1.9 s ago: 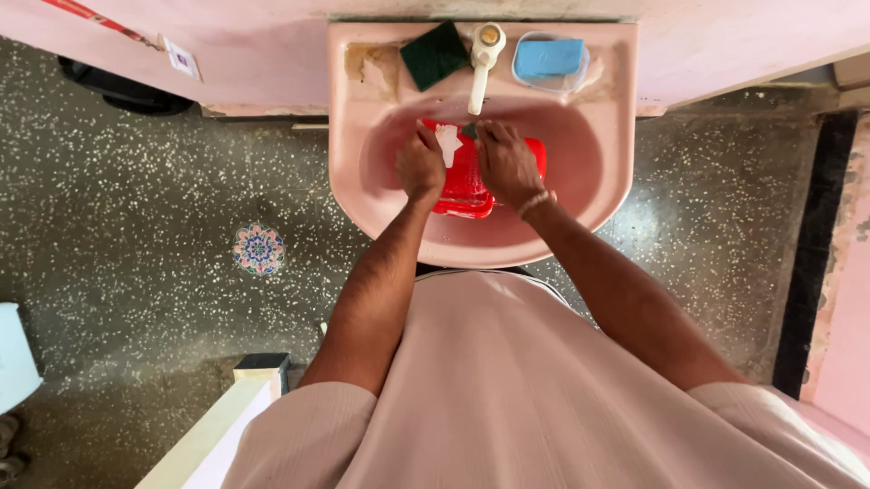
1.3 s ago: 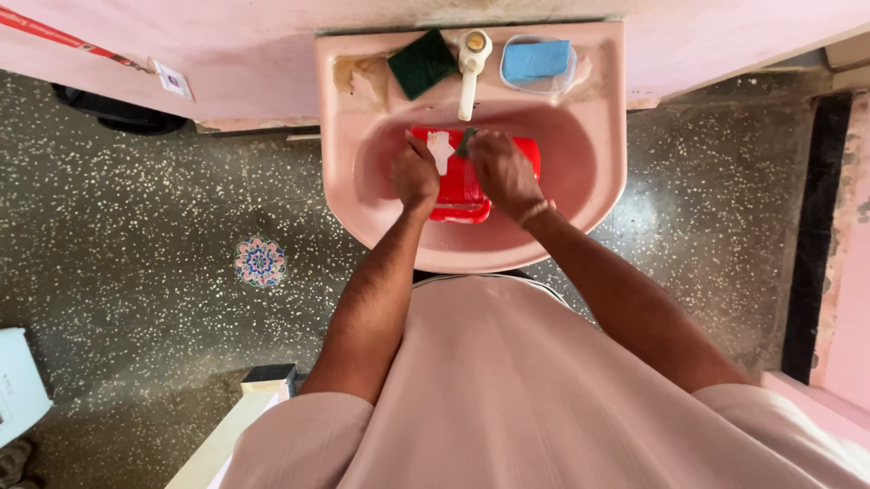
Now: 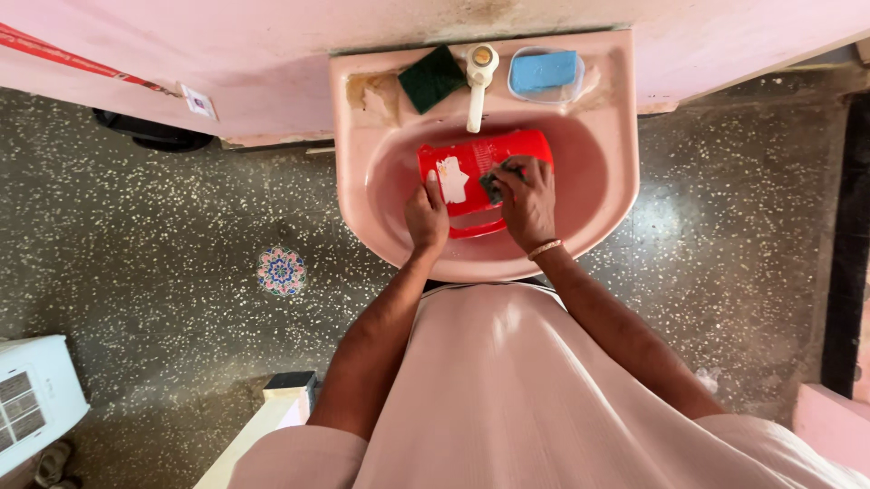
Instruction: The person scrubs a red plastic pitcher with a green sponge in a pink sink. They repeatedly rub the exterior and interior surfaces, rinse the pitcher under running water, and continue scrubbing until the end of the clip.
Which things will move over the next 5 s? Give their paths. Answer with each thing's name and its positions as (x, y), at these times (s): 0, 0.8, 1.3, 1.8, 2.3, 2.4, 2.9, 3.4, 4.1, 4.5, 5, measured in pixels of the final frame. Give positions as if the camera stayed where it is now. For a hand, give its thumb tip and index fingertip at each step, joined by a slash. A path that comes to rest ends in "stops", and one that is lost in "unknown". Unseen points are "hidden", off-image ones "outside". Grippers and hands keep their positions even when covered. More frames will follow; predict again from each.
red plastic pitcher: (484, 174) (483, 177) (487, 174) (486, 171) (486, 181) (486, 183) (477, 192) (484, 181) stops
small soapy green sponge: (493, 185) (495, 187) (501, 171) (518, 155) (503, 163) (484, 174) (475, 187) (460, 183) (482, 161) (501, 156) (497, 157)
left hand: (433, 175)/(439, 194) (444, 156)/(448, 162) (460, 168)/(460, 163) (475, 181)/(469, 187) (467, 214)/(460, 190) (462, 220)/(457, 195) (445, 169)/(447, 180) (442, 154)/(443, 167) (448, 178)/(453, 183) (453, 185)/(455, 184) (456, 186)/(457, 186)
right hand: (499, 182)/(494, 172) (489, 194)/(495, 176) (500, 186)/(496, 183) (513, 161)/(508, 156) (510, 173)/(509, 167) (489, 194)/(491, 189) (480, 208)/(477, 204) (474, 200)/(464, 185) (486, 178)/(477, 168) (507, 166)/(499, 163) (504, 160)/(501, 155)

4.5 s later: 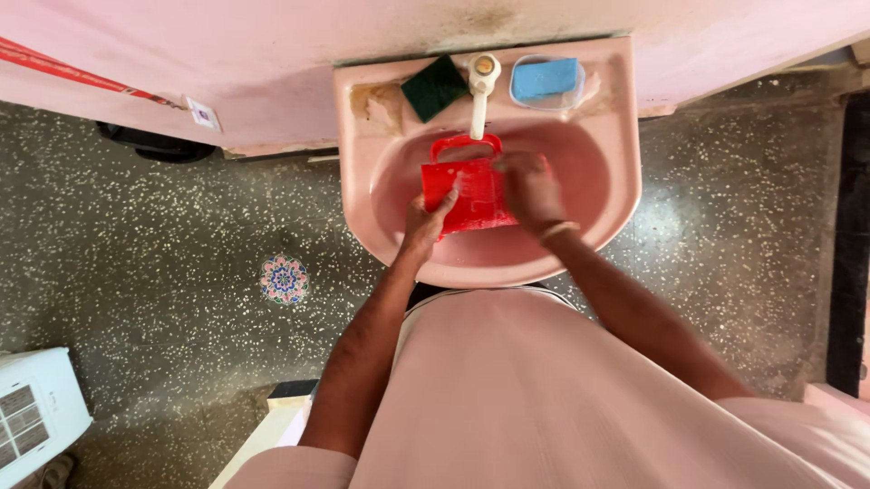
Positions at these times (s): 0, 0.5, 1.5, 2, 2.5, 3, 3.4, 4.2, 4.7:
red plastic pitcher: (485, 190) (487, 189) (483, 193) (481, 195) (479, 188) (480, 196) (478, 191) (482, 208) (478, 200)
small soapy green sponge: (500, 164) (497, 166) (475, 176) (473, 191) (482, 196) (513, 189) (490, 205) (482, 198) (483, 215)
left hand: (454, 193)/(455, 192) (456, 194)/(457, 194) (447, 180)/(448, 183) (443, 177)/(444, 182) (440, 168)/(433, 167) (441, 169)/(436, 172) (438, 167)/(433, 173) (442, 167)/(434, 180) (440, 159)/(435, 163)
right hand: (506, 174)/(499, 171) (503, 169)/(500, 164) (486, 204)/(479, 178) (492, 213)/(474, 186) (503, 209)/(488, 182) (526, 197)/(508, 174) (506, 216)/(492, 197) (500, 207)/(489, 187) (493, 218)/(482, 198)

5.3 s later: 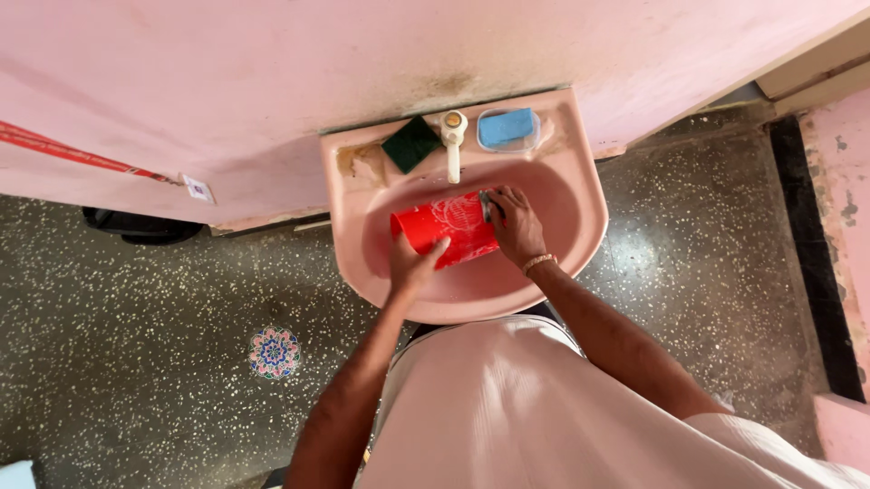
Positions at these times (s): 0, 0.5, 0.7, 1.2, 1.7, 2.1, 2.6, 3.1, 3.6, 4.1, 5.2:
small soapy green sponge: (487, 206) (493, 223) (467, 198) (468, 220) (471, 232) (468, 225) (471, 223) (502, 207) (501, 208) (468, 204) (495, 232)
left hand: (444, 236)/(430, 227) (434, 206)/(418, 214) (434, 198)/(418, 209) (434, 198)/(422, 206) (429, 192)/(415, 205) (427, 192)/(421, 209) (415, 194)/(415, 199) (425, 187)/(424, 207) (458, 234)/(456, 231) (430, 206)/(429, 213) (411, 210)/(417, 212)
right hand: (494, 205)/(491, 191) (496, 223)/(493, 207) (475, 213)/(468, 194) (483, 226)/(474, 206) (487, 230)/(484, 201) (481, 230)/(478, 207) (482, 228)/(474, 213) (508, 210)/(505, 197) (502, 213)/(498, 200) (478, 223)/(472, 209) (497, 240)/(490, 230)

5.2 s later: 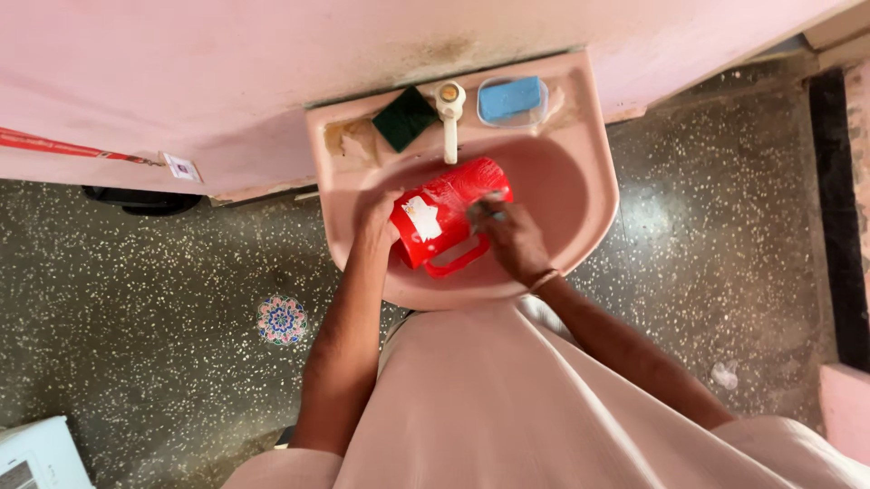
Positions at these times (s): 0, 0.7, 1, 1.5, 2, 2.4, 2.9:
red plastic pitcher: (450, 211) (464, 204) (465, 198) (464, 208) (458, 195) (456, 195) (463, 200)
small soapy green sponge: (481, 212) (524, 191) (531, 198) (517, 181) (506, 175) (488, 208) (484, 177)
left hand: (401, 184)/(408, 186) (411, 188)/(425, 197) (402, 183)/(423, 199) (407, 205)/(421, 214) (448, 196)/(425, 157) (473, 233)/(442, 145) (477, 245)/(451, 155)
right hand: (483, 220)/(476, 210) (521, 200)/(533, 181) (534, 195)/(536, 186) (523, 175)/(507, 182) (505, 181)/(499, 160) (496, 215)/(496, 205) (489, 196)/(487, 185)

